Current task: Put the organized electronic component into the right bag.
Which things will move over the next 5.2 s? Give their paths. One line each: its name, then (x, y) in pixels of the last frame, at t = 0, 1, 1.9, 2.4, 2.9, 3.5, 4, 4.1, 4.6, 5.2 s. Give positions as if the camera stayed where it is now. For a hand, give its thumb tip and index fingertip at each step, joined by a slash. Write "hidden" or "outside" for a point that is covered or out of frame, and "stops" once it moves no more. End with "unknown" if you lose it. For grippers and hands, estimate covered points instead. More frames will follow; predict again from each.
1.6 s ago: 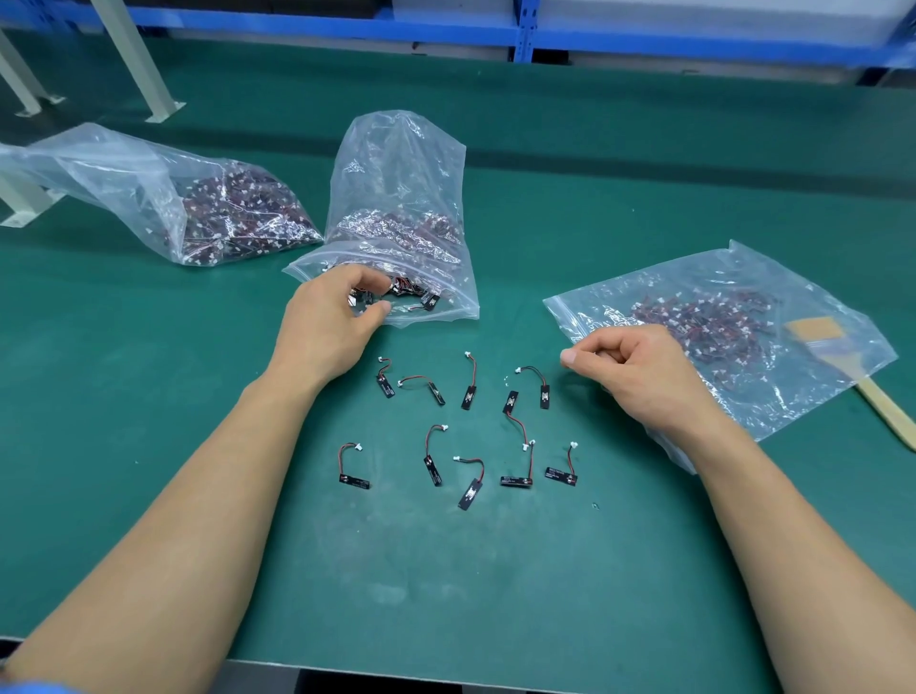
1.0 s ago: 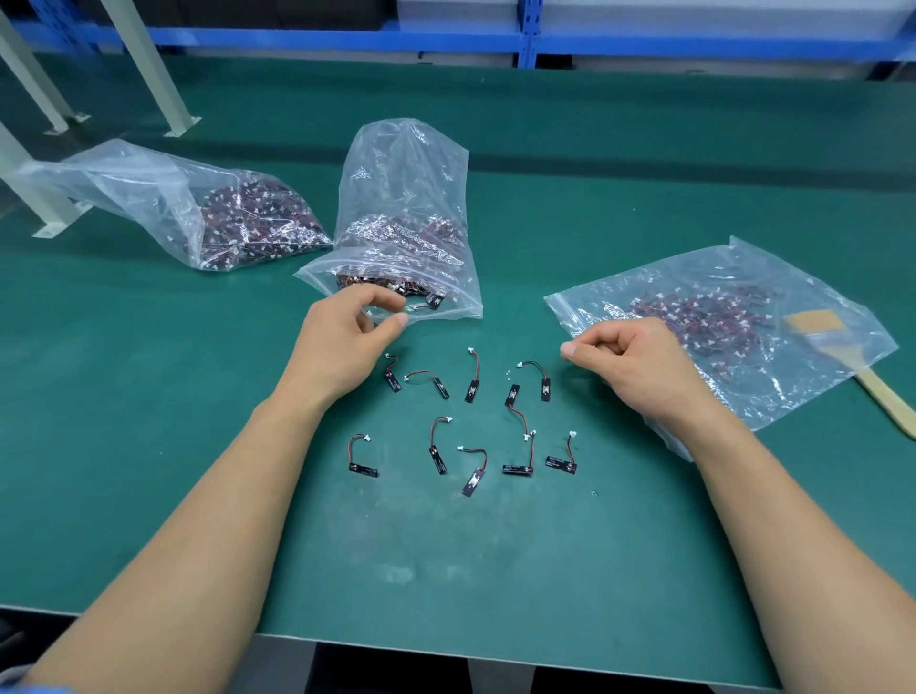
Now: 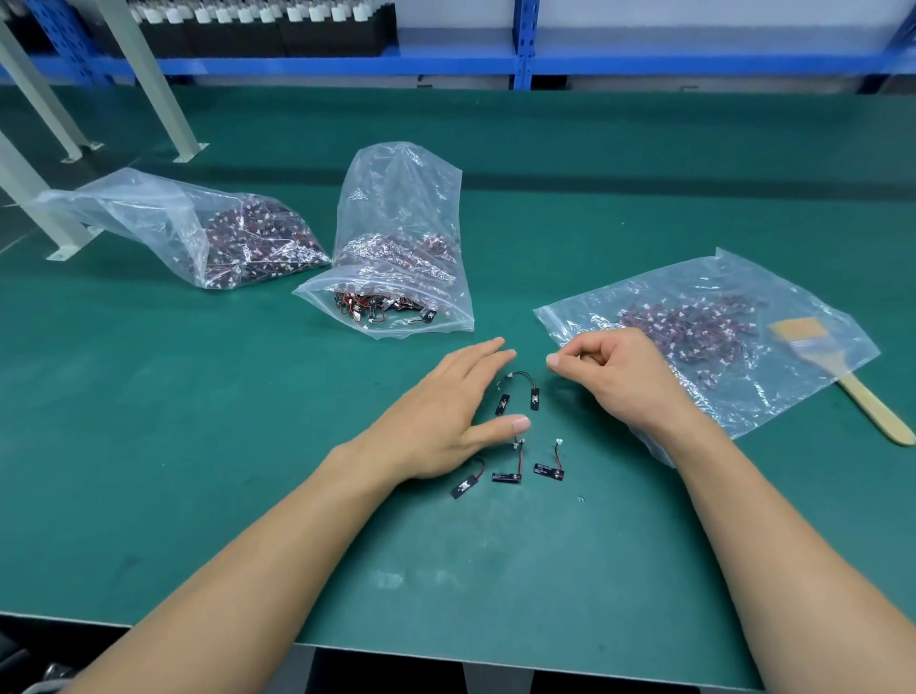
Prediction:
small black wired component: (550, 469) (561, 430) (568, 417) (568, 417) (568, 417) (568, 417) (568, 417) (568, 417) (568, 417) hidden
left hand: (525, 422)/(510, 352) (557, 416)/(553, 374) (558, 410)/(543, 367) (537, 366)/(529, 367) (583, 339)/(567, 367) (582, 351)/(606, 332) (526, 368)/(546, 345) (522, 411)/(532, 360) (509, 413)/(530, 377) (602, 433)/(573, 342)
right hand: (550, 356)/(560, 376) (576, 368)/(591, 354) (580, 339)/(590, 350) (585, 333)/(596, 346) (591, 323)/(596, 335) (587, 321)/(593, 333) (588, 321)/(598, 336) (587, 323)/(597, 336) (590, 322)/(596, 336) (596, 317)/(604, 333)

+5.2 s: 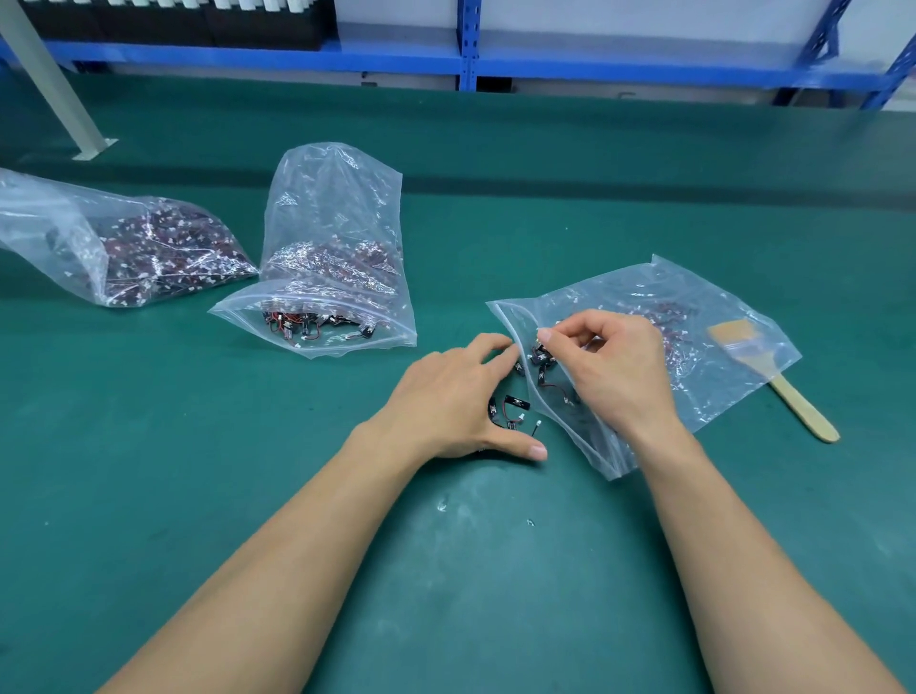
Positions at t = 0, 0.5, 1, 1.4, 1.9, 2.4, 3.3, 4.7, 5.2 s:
left hand: (550, 452)/(519, 354) (506, 407)/(502, 399) (496, 381)/(496, 383) (559, 352)/(558, 348) (518, 368)/(513, 358) (472, 441)/(487, 376) (466, 406)/(478, 395) (531, 381)/(525, 383) (539, 397)/(547, 400)

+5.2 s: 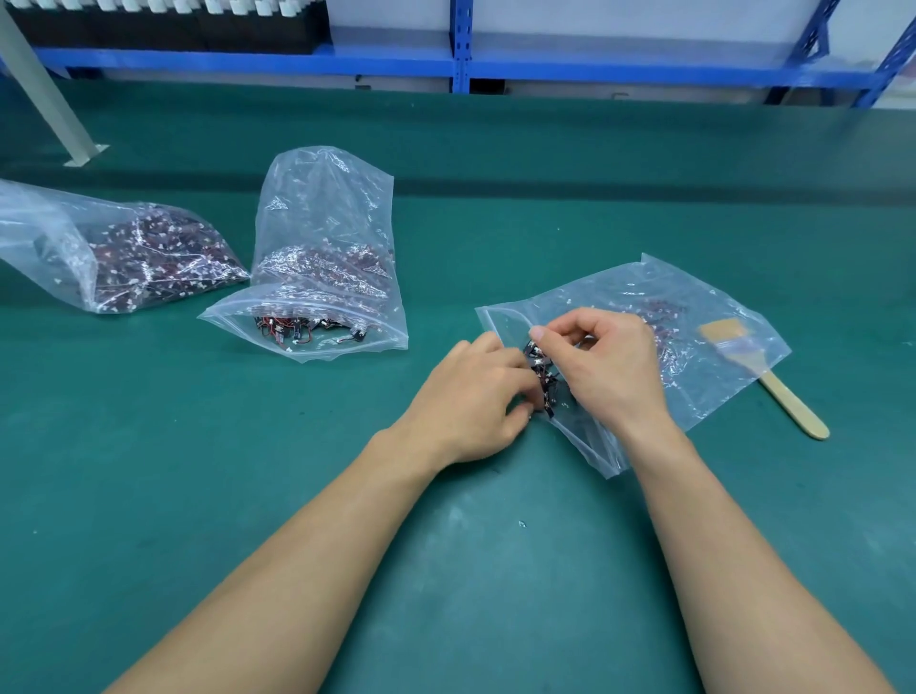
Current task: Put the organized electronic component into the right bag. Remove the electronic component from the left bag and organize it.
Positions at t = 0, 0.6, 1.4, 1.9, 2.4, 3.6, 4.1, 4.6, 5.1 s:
wide clear zip bag of components: (644, 343) (645, 342) (628, 348) stops
left hand: (530, 398)/(538, 400) (563, 392)/(572, 380) (328, 330)/(340, 318) (317, 331)/(309, 319) (318, 321)/(302, 327) (292, 306)/(303, 293) (305, 321)/(305, 308) (298, 315)/(303, 302) (302, 313)/(302, 312)
right hand: (534, 328)/(541, 343) (534, 329)/(536, 345) (510, 394)/(515, 381) (514, 386)/(516, 383) (519, 385)/(518, 386) (518, 384)/(519, 385) (516, 385)/(520, 387) (463, 368)/(474, 374) (432, 372)/(443, 387)

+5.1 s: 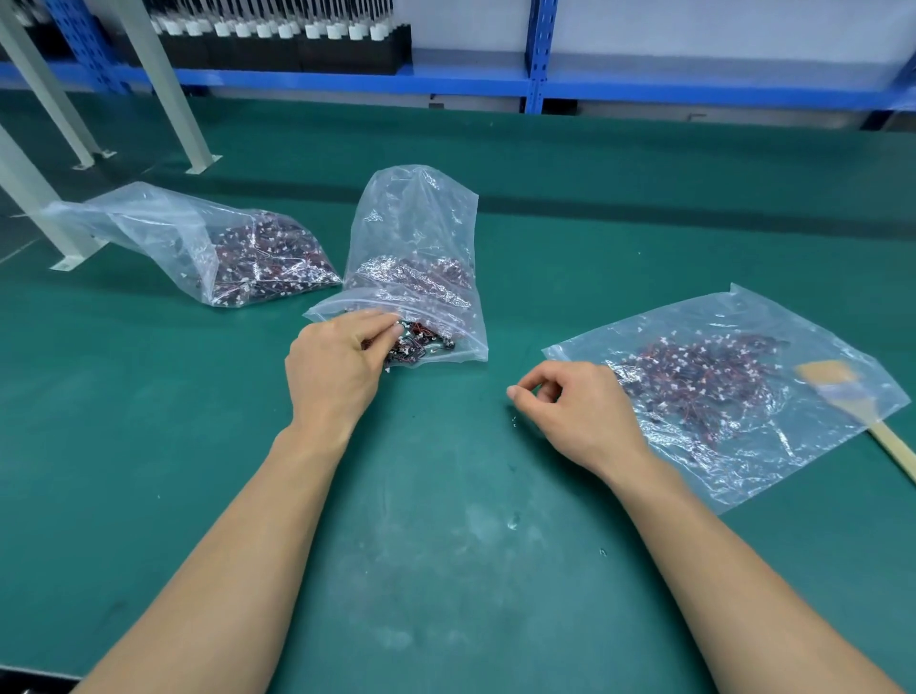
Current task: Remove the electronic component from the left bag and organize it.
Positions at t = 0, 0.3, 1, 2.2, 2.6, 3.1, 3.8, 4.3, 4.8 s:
small black wired component: hidden (396, 370) (427, 419) (416, 421) stops
small black wired component: hidden hidden hidden (399, 429) (401, 433) (391, 384) (397, 353) (447, 381) (463, 432)
left hand: (397, 320)/(396, 319) (398, 326)/(397, 318) (431, 434)/(438, 408) (395, 356)/(394, 368) (415, 396)/(418, 393) (401, 360)/(400, 342) (389, 343)/(395, 325) (436, 378)/(437, 358) (446, 421)/(442, 391)

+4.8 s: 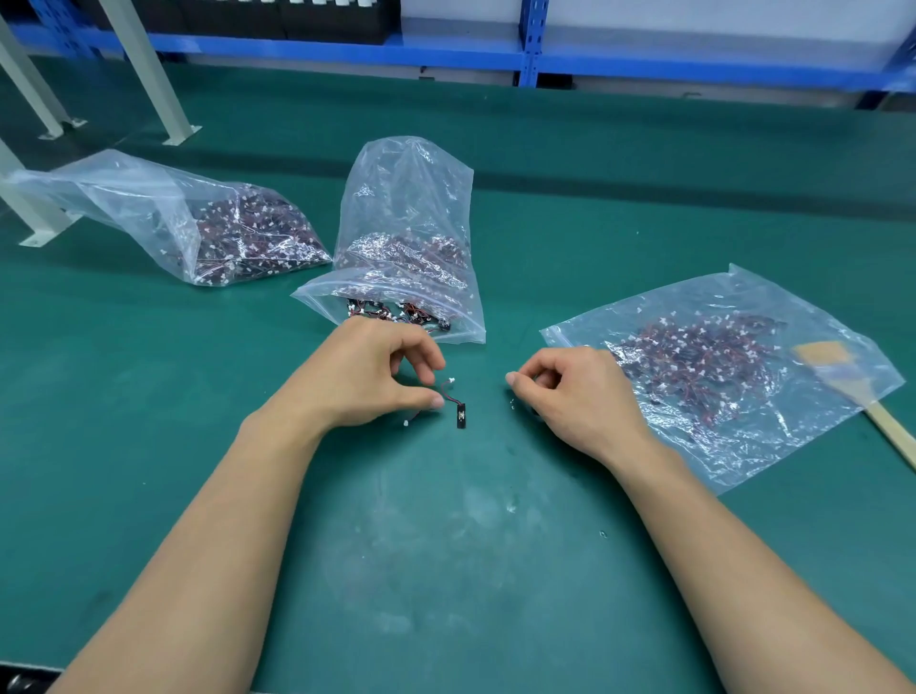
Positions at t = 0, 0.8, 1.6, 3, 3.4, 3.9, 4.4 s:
small black wired component: (461, 414) (462, 410) (459, 393) stops
small black wired component: hidden hidden hidden (406, 339) (466, 366) (498, 394) (506, 390)
left hand: (443, 403)/(438, 373) (471, 425)/(478, 391) (391, 321)/(398, 299) (400, 320)/(406, 316) (458, 346)/(458, 342) (437, 318)/(440, 331) (403, 341)/(399, 341)
right hand: (511, 373)/(523, 393) (510, 372)/(522, 392) (531, 366)/(543, 387) (541, 359)/(553, 382) (505, 366)/(511, 362) (495, 375)/(504, 395) (501, 369)/(507, 389)

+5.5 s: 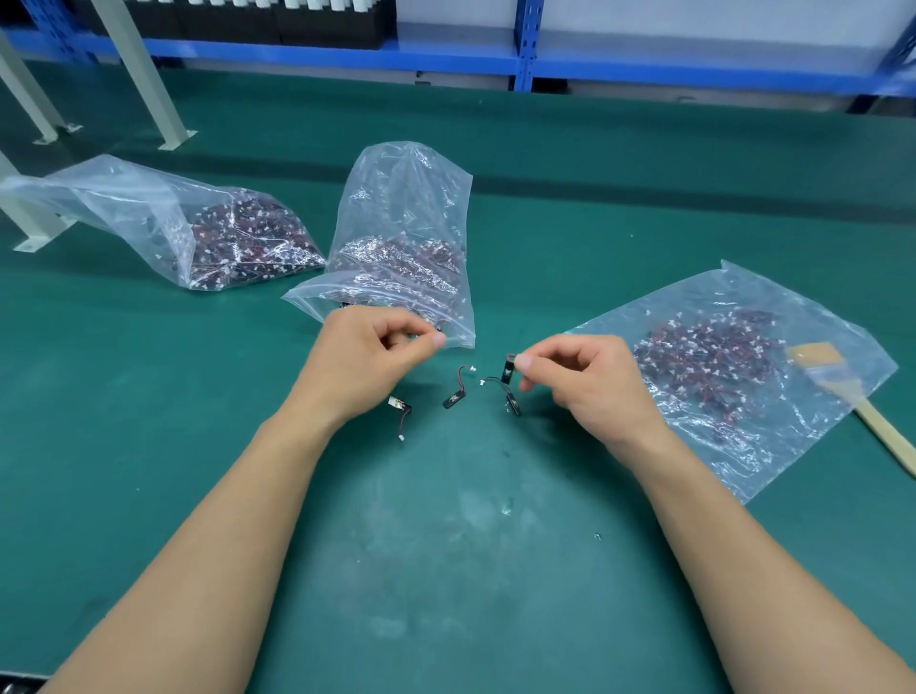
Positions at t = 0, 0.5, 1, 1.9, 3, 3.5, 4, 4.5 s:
small black wired component: (399, 406) (399, 406) (399, 406) (399, 406) (399, 406) (399, 406) (419, 395) (413, 390)
small black wired component: (508, 371) (544, 397) (540, 411) stops
small black wired component: hidden hidden hidden (361, 346) (368, 420) (355, 454) stops
left hand: (439, 336)/(437, 344) (374, 316)/(385, 297) (382, 325)/(388, 302) (367, 309)/(376, 298) (359, 423)/(367, 422) (377, 398)/(374, 410) (413, 386)/(419, 384) (368, 330)/(358, 316)
right hand: (516, 355)/(519, 372) (550, 382)/(562, 405) (543, 372)/(548, 385) stops

